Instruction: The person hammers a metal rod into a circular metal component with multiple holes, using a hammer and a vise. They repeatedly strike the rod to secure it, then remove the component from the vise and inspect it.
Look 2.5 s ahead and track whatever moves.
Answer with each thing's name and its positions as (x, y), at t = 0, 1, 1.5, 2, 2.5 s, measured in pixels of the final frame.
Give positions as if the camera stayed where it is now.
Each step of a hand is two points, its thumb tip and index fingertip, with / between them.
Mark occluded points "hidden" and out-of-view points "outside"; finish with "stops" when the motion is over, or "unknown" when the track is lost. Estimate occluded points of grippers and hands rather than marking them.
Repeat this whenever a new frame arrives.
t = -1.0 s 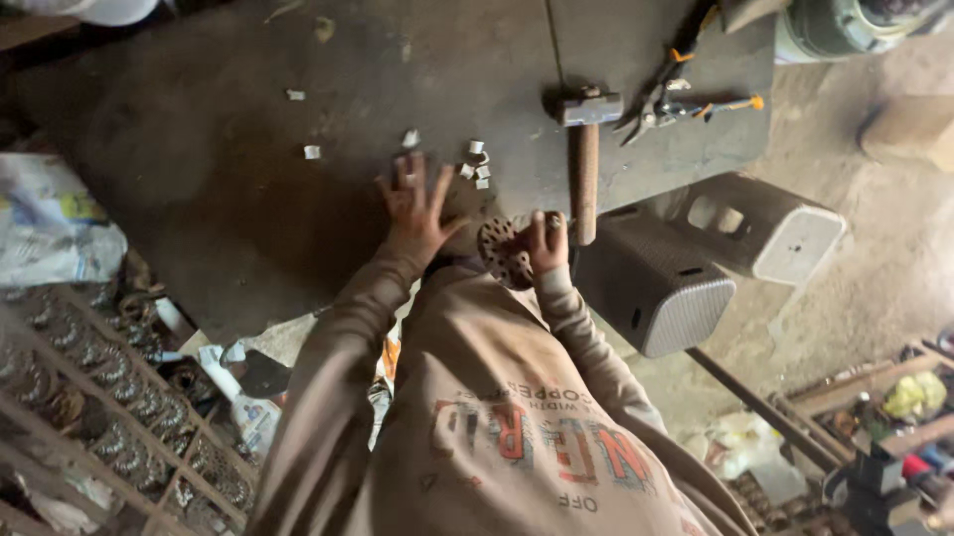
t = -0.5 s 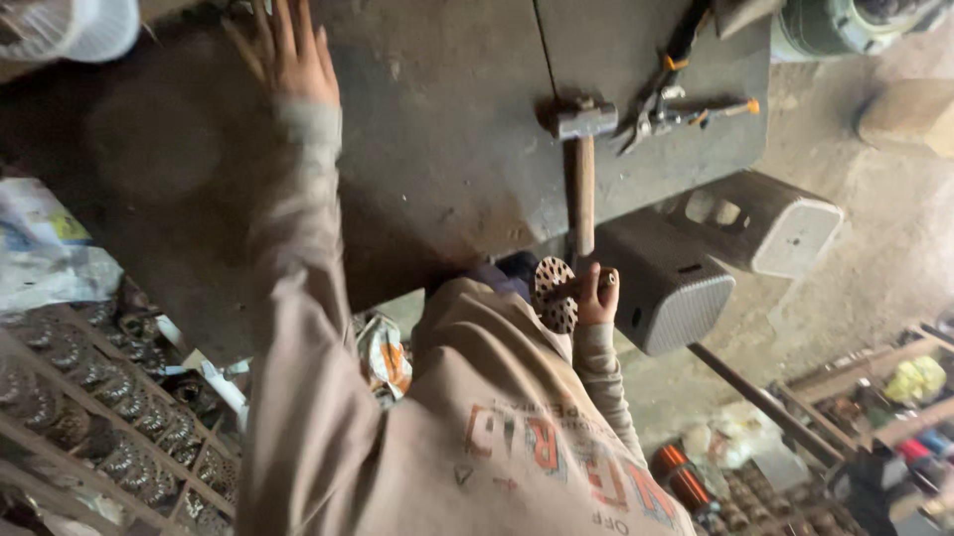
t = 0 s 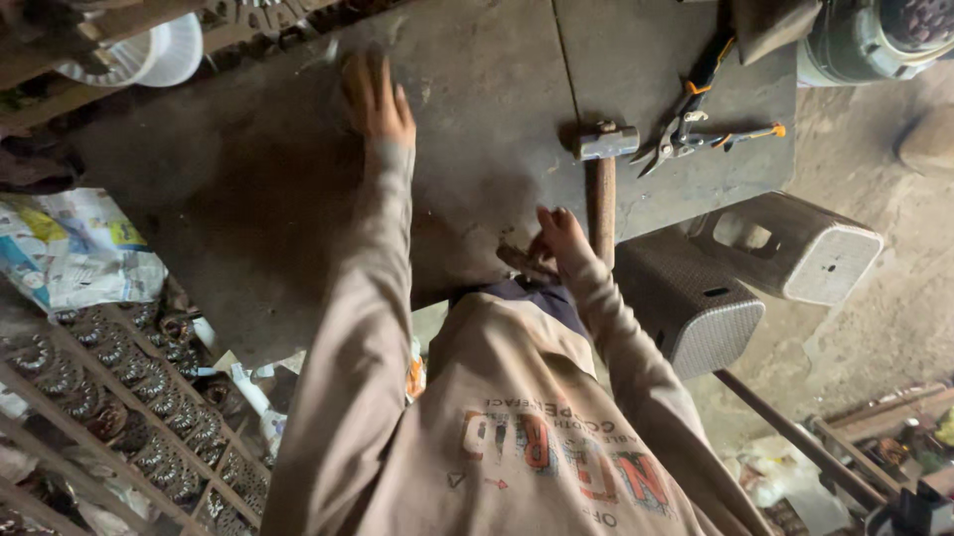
perforated metal disc with rod: (526, 262) (435, 181) (416, 152) (435, 95) (518, 47)
left hand: (398, 82)/(379, 48) (411, 164)/(408, 148) (414, 148)/(400, 122) (412, 112)/(391, 74) (482, 30)/(487, 11)
right hand: (540, 209)/(538, 223) (517, 221)/(509, 225) (541, 286)/(527, 293) (552, 319)/(533, 319) (515, 306)/(496, 294)

